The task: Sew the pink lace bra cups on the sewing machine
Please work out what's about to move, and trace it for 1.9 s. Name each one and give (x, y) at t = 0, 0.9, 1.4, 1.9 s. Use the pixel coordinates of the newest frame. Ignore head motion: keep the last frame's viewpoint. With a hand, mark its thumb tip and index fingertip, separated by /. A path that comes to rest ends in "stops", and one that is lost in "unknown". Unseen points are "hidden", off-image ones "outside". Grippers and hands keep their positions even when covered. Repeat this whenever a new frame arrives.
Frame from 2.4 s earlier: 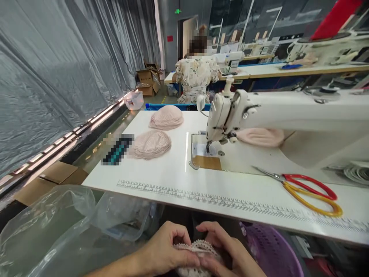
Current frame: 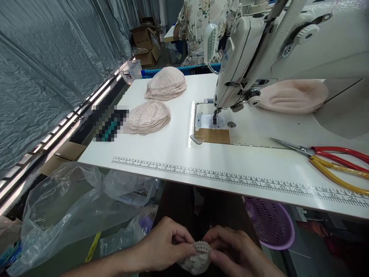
left hand: (197, 251)/(198, 257) (201, 250)/(197, 259) (208, 263)/(206, 254) (207, 258)/(205, 260)
right hand: (206, 252)/(203, 249) (204, 253)/(207, 258) (203, 239)/(208, 257) (207, 255)/(212, 263)

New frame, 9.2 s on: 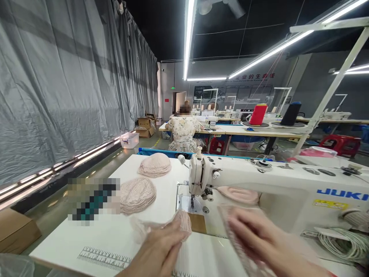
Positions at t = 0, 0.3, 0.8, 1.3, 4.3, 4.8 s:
pink lace cup piece: (161, 231) (174, 237) (166, 228) (167, 218) (172, 205) (172, 205)
pink lace cup piece: (242, 242) (215, 242) (215, 235) (218, 238) (234, 225) (234, 225)
left hand: (177, 246)/(185, 240) (174, 242)/(179, 242) (180, 240)/(186, 225) (199, 233)/(187, 232) unknown
right hand: (218, 219)/(227, 240) (206, 228)/(201, 229) (212, 235)/(206, 227) (221, 239)/(214, 234) (229, 194)/(228, 189) (227, 191)/(227, 186)

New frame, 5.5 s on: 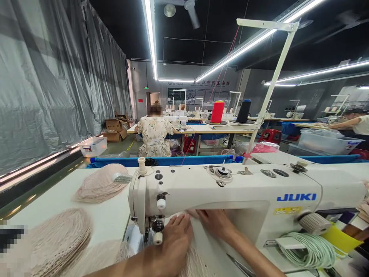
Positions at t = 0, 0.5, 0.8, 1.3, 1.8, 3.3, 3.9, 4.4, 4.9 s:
sheer mesh cup lining: hidden hidden hidden hidden (208, 247) hidden hidden hidden outside
left hand: (182, 251)/(192, 227) (182, 251)/(192, 225) (181, 251)/(193, 219) (188, 252)/(198, 224) (203, 227)/(211, 214) unknown
right hand: (194, 209)/(194, 205) (202, 210)/(195, 211) (202, 214)/(198, 215) (200, 207)/(201, 210) (229, 233)/(226, 248) unknown

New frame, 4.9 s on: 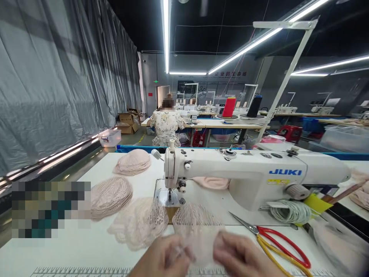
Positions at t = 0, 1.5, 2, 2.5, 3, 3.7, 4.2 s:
pink lace cup piece: (140, 222) (140, 222) (140, 222) (140, 222) (140, 222) (140, 222) (144, 231)
sheer mesh cup lining: (202, 246) hidden hidden (205, 235) stops
sheer mesh cup lining: hidden (225, 204) (215, 263) outside outside (139, 215) (146, 225)
right hand: (208, 231)/(219, 247) (243, 192)/(240, 202) (217, 217)/(221, 230) outside outside (166, 221)/(158, 220) unknown

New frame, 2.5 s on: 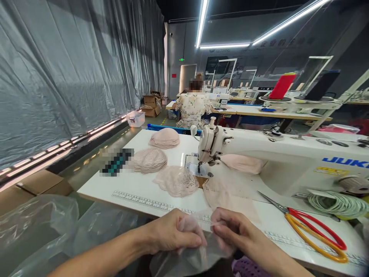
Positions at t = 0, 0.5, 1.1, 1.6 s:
pink lace cup piece: (176, 181) (176, 181) (176, 181) (179, 188)
sheer mesh cup lining: (199, 246) (195, 246) (180, 175) (181, 185)
left hand: (203, 245)/(204, 244) (194, 243)/(199, 248) (178, 159)/(184, 167) (183, 201)/(182, 193)
right hand: (212, 223)/(217, 236) (209, 219)/(216, 238) (204, 182)/(197, 181) unknown

